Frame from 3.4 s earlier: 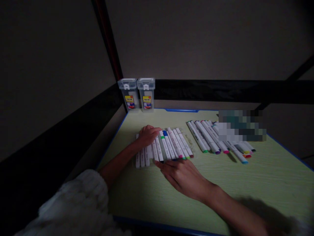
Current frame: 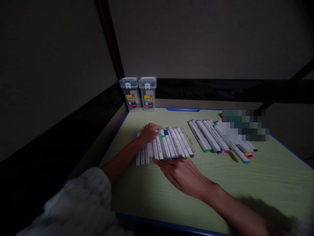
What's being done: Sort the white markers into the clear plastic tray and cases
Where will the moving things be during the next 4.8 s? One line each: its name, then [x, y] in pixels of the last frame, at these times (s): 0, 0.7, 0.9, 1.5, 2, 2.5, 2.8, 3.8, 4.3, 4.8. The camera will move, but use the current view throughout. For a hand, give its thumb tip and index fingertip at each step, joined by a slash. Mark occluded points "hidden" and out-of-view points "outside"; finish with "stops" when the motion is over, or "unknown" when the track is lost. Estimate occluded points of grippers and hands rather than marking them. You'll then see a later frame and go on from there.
white marker with green band: [165, 144] [165, 144] [165, 144] [165, 143] [165, 144] [165, 144] [165, 143] [165, 141] [164, 140] [161, 139]
left hand: [156, 133]/[161, 129] [160, 133]/[164, 130] [159, 133]/[164, 131] [159, 134]/[163, 131] [156, 134]/[162, 131] [156, 134]/[162, 131] [156, 133]/[162, 130] [161, 129]/[161, 126] [160, 127]/[158, 126] [156, 123]/[154, 123]

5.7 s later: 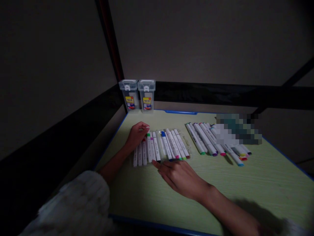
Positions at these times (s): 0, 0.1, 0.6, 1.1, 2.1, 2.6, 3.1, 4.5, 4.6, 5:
left hand: [150, 129]/[149, 129] [150, 129]/[150, 129] [150, 131]/[150, 131] [147, 132]/[148, 132] [147, 134]/[148, 134] [147, 135]/[148, 134] [147, 135]/[145, 135] [141, 132]/[144, 136] [142, 132]/[144, 136] [144, 131]/[146, 135]

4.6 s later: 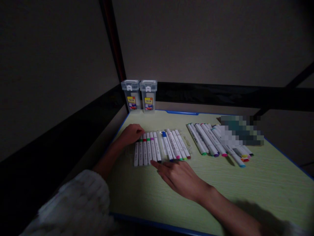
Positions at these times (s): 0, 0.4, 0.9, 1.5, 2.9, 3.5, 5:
left hand: [143, 132]/[145, 136] [145, 131]/[147, 134] [149, 132]/[151, 136] [148, 133]/[151, 134] [152, 136]/[157, 134] [149, 131]/[153, 132] [150, 135]/[155, 134]
right hand: [163, 170]/[152, 162] [164, 170]/[151, 161] [164, 171]/[151, 162] [164, 171]/[151, 162] [165, 172]/[151, 160] [173, 157]/[168, 151] [176, 154]/[175, 155]

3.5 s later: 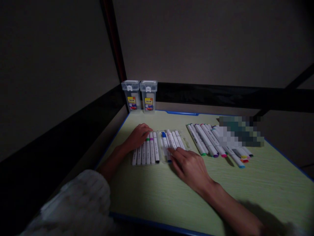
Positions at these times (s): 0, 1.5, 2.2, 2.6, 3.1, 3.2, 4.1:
right hand: [173, 158]/[168, 151] [176, 154]/[175, 156] [166, 162]/[164, 164] [165, 162]/[167, 167] [176, 152]/[181, 156] [176, 152]/[182, 157] [163, 166]/[168, 166]

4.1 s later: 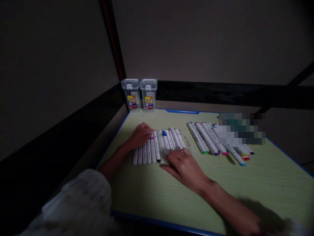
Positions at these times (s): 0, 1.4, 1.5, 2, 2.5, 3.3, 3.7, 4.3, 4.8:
white marker with black end: [157, 146] [157, 145] [156, 145] [156, 144] [157, 146] [159, 146] [160, 146] [166, 145] [170, 144]
left hand: [151, 134]/[155, 133] [152, 131]/[154, 129] [154, 131]/[153, 129] [154, 129]/[150, 128] [155, 129]/[150, 128] [159, 131]/[154, 131] [159, 133]/[157, 131] [160, 132]/[161, 130] [160, 133]/[161, 132]
right hand: [164, 164]/[169, 164] [165, 162]/[168, 165] [165, 162]/[168, 166] [165, 162]/[168, 165] [164, 163]/[168, 166] [163, 169]/[158, 165] [162, 171]/[159, 167] [165, 166]/[163, 165] [168, 162]/[167, 164]

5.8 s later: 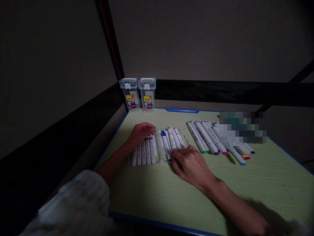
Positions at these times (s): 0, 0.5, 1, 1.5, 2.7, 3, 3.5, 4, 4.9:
white marker with black end: [173, 143] [174, 143] [173, 142] [182, 149] stops
white marker with blue cap: [166, 146] [166, 146] [166, 146] [166, 146] [166, 146] [166, 146] [176, 151] stops
clear plastic marker tray: [160, 146] [160, 146] [160, 146] [161, 147] [168, 154] stops
left hand: [155, 129]/[155, 129] [153, 127]/[154, 128] [156, 127]/[158, 129] [160, 129]/[163, 132] [167, 134]/[169, 137] [167, 134]/[169, 137] [166, 133]/[169, 136] [168, 133]/[168, 134] [170, 131]/[168, 130]
right hand: [174, 159]/[174, 163] [175, 157]/[176, 160] [173, 161]/[173, 166] [171, 170]/[169, 174] [186, 178]/[185, 183] stops

